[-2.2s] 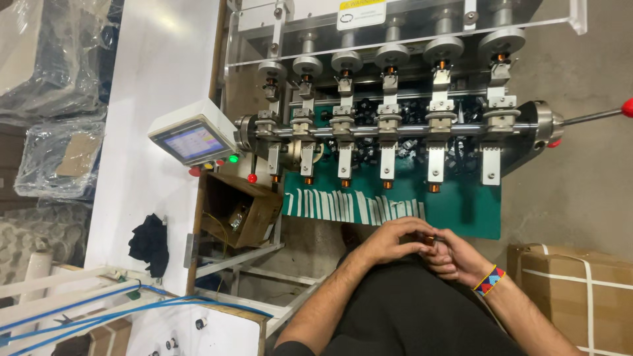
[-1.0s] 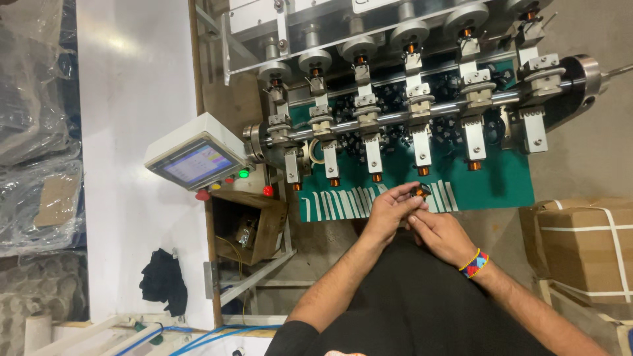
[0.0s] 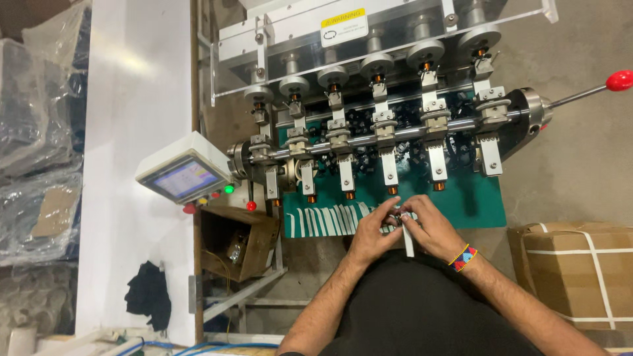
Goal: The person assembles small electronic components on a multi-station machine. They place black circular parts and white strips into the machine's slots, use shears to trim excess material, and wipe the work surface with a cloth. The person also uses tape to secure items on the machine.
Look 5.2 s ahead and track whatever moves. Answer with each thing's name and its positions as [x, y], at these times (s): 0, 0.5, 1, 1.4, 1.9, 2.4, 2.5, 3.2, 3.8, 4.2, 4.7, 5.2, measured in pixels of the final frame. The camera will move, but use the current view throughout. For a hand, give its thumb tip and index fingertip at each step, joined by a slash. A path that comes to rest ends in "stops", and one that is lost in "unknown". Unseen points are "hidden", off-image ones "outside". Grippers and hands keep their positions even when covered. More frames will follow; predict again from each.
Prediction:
copper coil on black bobbin: [400, 213] [367, 206] [386, 220] [406, 219] [462, 219] [467, 198] stops
copper coil on black bobbin: [439, 185] [439, 185] [439, 185] [439, 185] [439, 185] [439, 185] [439, 185] [404, 230] [396, 240] [408, 214] [382, 230] [383, 217]
white tape strip: [408, 237] [385, 216] [385, 221] [410, 218] hidden hidden hidden hidden hidden hidden hidden hidden
white tape strip: [419, 213] [419, 213] [419, 213] [419, 213] [419, 213] [419, 213] [419, 213] [419, 213] [419, 213] [419, 213] [419, 213] [396, 240]
left hand: [400, 229]/[397, 201] [374, 215]/[371, 198] [380, 221]/[389, 205] [408, 230]/[406, 190] [428, 204]/[442, 182] [399, 197]/[398, 198] [415, 192]/[418, 198] [402, 241]/[409, 220] [393, 244]/[398, 231] [404, 220]/[403, 207] [381, 238]/[379, 223] [388, 228]/[385, 201]
right hand: [404, 217]/[402, 208] [396, 234]/[395, 237] [396, 212]/[396, 201] [414, 214]/[415, 209] [462, 220]/[460, 215] [453, 217]/[455, 202] [447, 199]/[444, 186] [415, 219]/[415, 241] [407, 226]/[409, 227] [409, 241]/[409, 248] [414, 204]/[413, 196] [395, 226]/[395, 215]

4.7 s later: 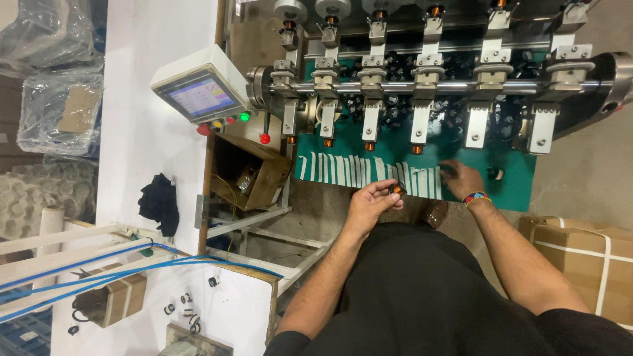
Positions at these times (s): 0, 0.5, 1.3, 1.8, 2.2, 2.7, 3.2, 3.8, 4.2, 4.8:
copper coil on black bobbin: [397, 189] [400, 174] [399, 166] [431, 179] [424, 184] [408, 183] [476, 182] stops
copper coil on black bobbin: [417, 149] [417, 149] [417, 149] [417, 149] [417, 149] [417, 149] [417, 149] [417, 149] [411, 163] [381, 160]
white tape strip: [438, 183] [408, 201] [415, 184] [435, 184] [428, 185] hidden hidden hidden hidden hidden
left hand: [394, 196]/[395, 181] [404, 188]/[408, 158] [406, 176]/[409, 157] [413, 176]/[427, 172] [418, 196]/[424, 157] [414, 188]/[417, 182] [410, 134]/[430, 120] [425, 161]/[429, 168] [395, 181]/[399, 165] [387, 168]/[395, 151]
right hand: [437, 169]/[438, 160] [412, 187]/[415, 176] [430, 185]/[423, 195] [446, 182]/[448, 176] [439, 181]/[436, 170] [411, 199]/[415, 181] [473, 187]/[484, 173] [421, 158]/[418, 148] [420, 163]/[411, 179] [404, 186]/[393, 199]

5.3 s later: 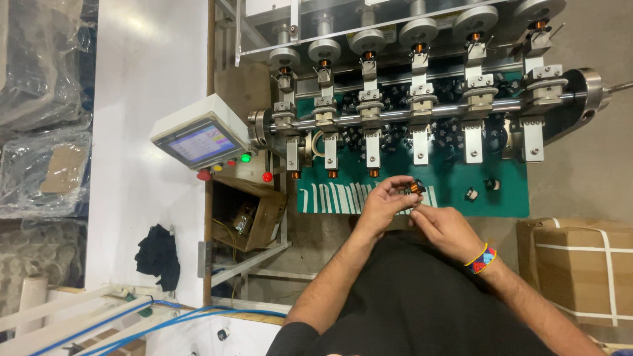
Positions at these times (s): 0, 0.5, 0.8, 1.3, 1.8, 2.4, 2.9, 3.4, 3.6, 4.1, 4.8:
copper coil on black bobbin: [415, 188] [404, 202] [405, 203] [408, 201] [389, 190] [414, 196] [390, 194] [393, 202] [397, 202] [422, 206] [465, 195]
white tape strip: [432, 196] [432, 196] [419, 192] [415, 222] [435, 199] [422, 204] [404, 201] [400, 207] [402, 203] hidden hidden
left hand: [413, 196]/[413, 180] [401, 210]/[396, 196] [407, 213]/[401, 196] [407, 213]/[413, 192] [394, 202]/[393, 177] [416, 207]/[416, 190] [397, 202]/[396, 185] [390, 203]/[402, 198] [399, 215]/[399, 185] [424, 213]/[420, 205] [364, 169]/[361, 165]
right hand: [414, 214]/[415, 223] [429, 193]/[431, 181] [425, 202]/[426, 199] [417, 207]/[421, 190] [429, 210]/[422, 220] [429, 216]/[425, 226] [416, 216]/[414, 225] [408, 201]/[406, 190] [417, 198]/[417, 192] [429, 221]/[426, 202] [452, 197]/[464, 187]

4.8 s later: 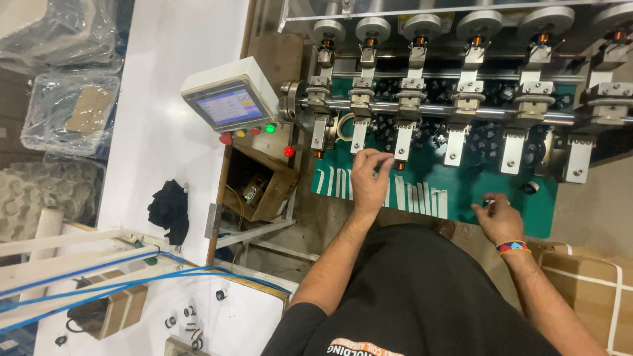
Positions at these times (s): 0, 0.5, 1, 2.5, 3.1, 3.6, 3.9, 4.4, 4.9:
copper coil on black bobbin: [400, 165] [397, 173] [406, 199] [394, 205] [434, 199] [435, 194] [431, 202] [411, 206] [432, 210]
white tape strip: [443, 204] [443, 204] [443, 204] [443, 204] [433, 225] [442, 205] [426, 205] [410, 207] [435, 211]
left hand: [392, 160]/[389, 155] [404, 188]/[409, 190] [409, 215]/[421, 194] [396, 215]/[397, 201] [431, 214]/[441, 192] [435, 207]/[436, 188] [420, 205]/[427, 196] [405, 207]/[416, 200] [426, 224]/[445, 185]
right hand: [474, 204]/[487, 196] [408, 165]/[398, 172] [427, 190]/[428, 216] [443, 190]/[446, 188] [438, 202]/[443, 189] [448, 222]/[442, 228] [447, 210]/[447, 208] [422, 204]/[421, 198] [442, 209]/[442, 204]

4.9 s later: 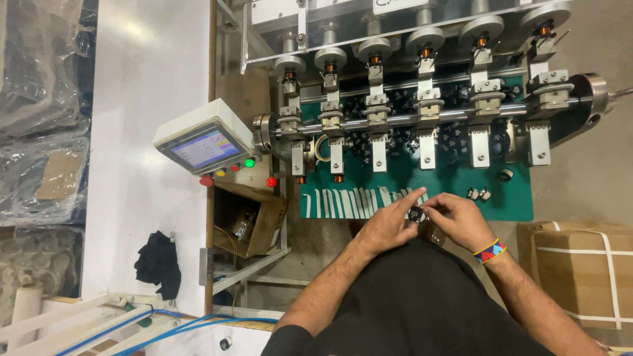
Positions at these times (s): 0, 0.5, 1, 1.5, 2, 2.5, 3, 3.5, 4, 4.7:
copper coil on black bobbin: [416, 214] [433, 221] [463, 191] stops
copper coil on black bobbin: [338, 178] [338, 178] [338, 178] [338, 178] [338, 178] [338, 178] [338, 178] [343, 196] [395, 197] [427, 199]
left hand: [415, 227]/[424, 186] [427, 215]/[418, 203] [342, 87]/[324, 80] [343, 85]/[341, 89] [344, 78]/[342, 74] [323, 172]/[327, 165] [350, 181]/[357, 180] [343, 204]/[341, 194] [397, 208]/[398, 188] [419, 208]/[420, 190]
right hand: [427, 210]/[426, 205] [435, 221]/[436, 214] [454, 197]/[464, 194] [442, 242]/[445, 239] [448, 239]/[449, 238] [445, 233]/[450, 229] [360, 187]/[359, 176] [359, 191]/[358, 209] [428, 198]/[410, 222] [422, 225]/[422, 229]

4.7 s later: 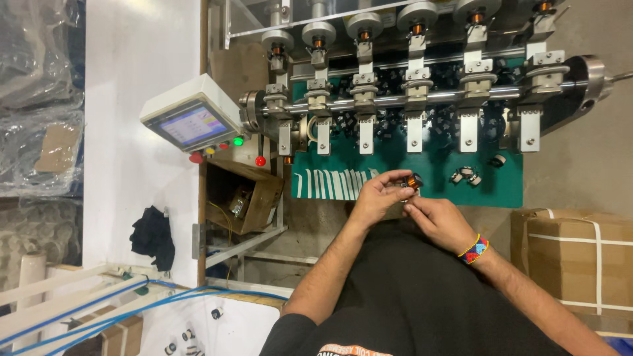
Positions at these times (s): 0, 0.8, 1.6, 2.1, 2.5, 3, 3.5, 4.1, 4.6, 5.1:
copper coil on black bobbin: [412, 181] [358, 188] [394, 177] [389, 188] [377, 188] [442, 193] [453, 181] stops
copper coil on black bobbin: [288, 160] [288, 160] [288, 160] [288, 160] [288, 160] [288, 160] [288, 160] [291, 179] [331, 171] [385, 174]
white tape strip: hidden [407, 185] [409, 186] [399, 193] [386, 188] hidden hidden hidden hidden hidden
left hand: [407, 190]/[409, 172] [369, 199]/[363, 173] [402, 186]/[400, 166] [381, 187]/[393, 181] [379, 195]/[375, 152] [325, 153]/[319, 150] [287, 165]/[289, 163] [299, 189]/[295, 177] [349, 180]/[355, 162] [391, 185]/[390, 168]
right hand: [408, 207]/[408, 212] [405, 188]/[404, 184] [418, 205]/[416, 206] [403, 188]/[401, 182] [387, 200]/[386, 180] [431, 195]/[445, 184] [388, 195]/[389, 182] [313, 172]/[313, 188] [373, 184]/[364, 202] [397, 192]/[401, 196]

